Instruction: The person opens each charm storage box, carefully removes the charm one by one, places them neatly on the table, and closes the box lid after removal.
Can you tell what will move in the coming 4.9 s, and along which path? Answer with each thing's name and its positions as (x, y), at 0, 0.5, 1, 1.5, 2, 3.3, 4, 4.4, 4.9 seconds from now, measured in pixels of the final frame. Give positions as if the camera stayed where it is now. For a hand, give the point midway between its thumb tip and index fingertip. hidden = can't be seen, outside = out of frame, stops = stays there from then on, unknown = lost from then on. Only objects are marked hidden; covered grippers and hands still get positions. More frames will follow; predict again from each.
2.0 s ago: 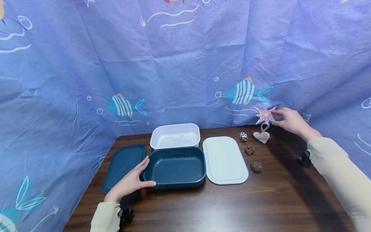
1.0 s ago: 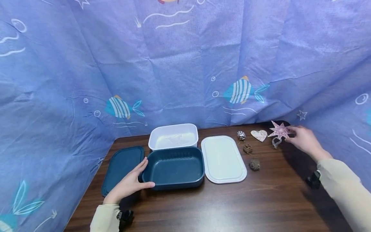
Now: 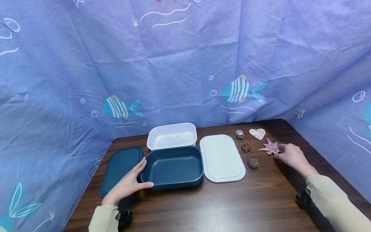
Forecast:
right hand: (279, 151) (274, 158) (274, 156) (275, 156) (276, 155) (250, 123) (219, 111) (204, 109) (190, 108)

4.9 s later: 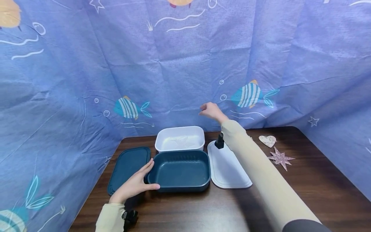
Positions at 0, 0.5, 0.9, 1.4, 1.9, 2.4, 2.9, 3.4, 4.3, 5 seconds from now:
white cut-out star ornament: (184, 142) (184, 142) (184, 142) (184, 142) (184, 142) (184, 142) (184, 142) (181, 143) (180, 142) (174, 123)
right hand: (200, 111) (193, 108) (188, 112) (185, 120) (183, 134) (182, 141) (183, 145) (184, 144) (183, 141) (177, 124)

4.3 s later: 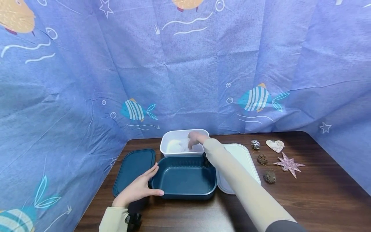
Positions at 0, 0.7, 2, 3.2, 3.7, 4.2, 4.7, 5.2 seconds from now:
white cut-out star ornament: (185, 144) (179, 124) (209, 98) (283, 95) (317, 117) (326, 142) (330, 165) (339, 190)
right hand: (188, 143) (182, 126) (211, 98) (288, 95) (319, 118) (331, 145) (336, 169) (350, 194)

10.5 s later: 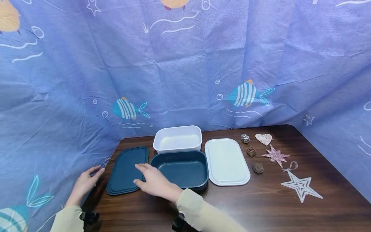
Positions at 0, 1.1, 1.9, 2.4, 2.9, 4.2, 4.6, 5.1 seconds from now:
dark teal box lid: (128, 170) (128, 170) (125, 171) (122, 169) (111, 151) (137, 136) (135, 139) (145, 140)
left hand: (99, 168) (107, 169) (106, 173) unknown
right hand: (132, 173) (128, 201) (131, 204) (129, 205) (126, 187) (155, 160) (160, 162) (172, 158)

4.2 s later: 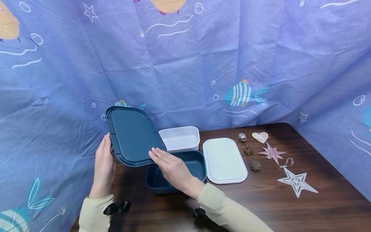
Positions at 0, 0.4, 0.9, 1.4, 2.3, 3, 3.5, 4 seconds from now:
dark teal box lid: (135, 136) (133, 139) (143, 140) (152, 140) (171, 150) (175, 163) (176, 166) (176, 168)
dark teal storage box: (173, 174) (173, 174) (173, 174) (173, 174) (173, 174) (173, 174) (172, 187) (172, 187)
left hand: (110, 131) (106, 126) (105, 123) (112, 125) (137, 136) (148, 151) (150, 154) (151, 158)
right hand: (153, 160) (158, 161) (169, 157) (184, 148) (200, 138) (201, 155) (201, 161) (200, 163)

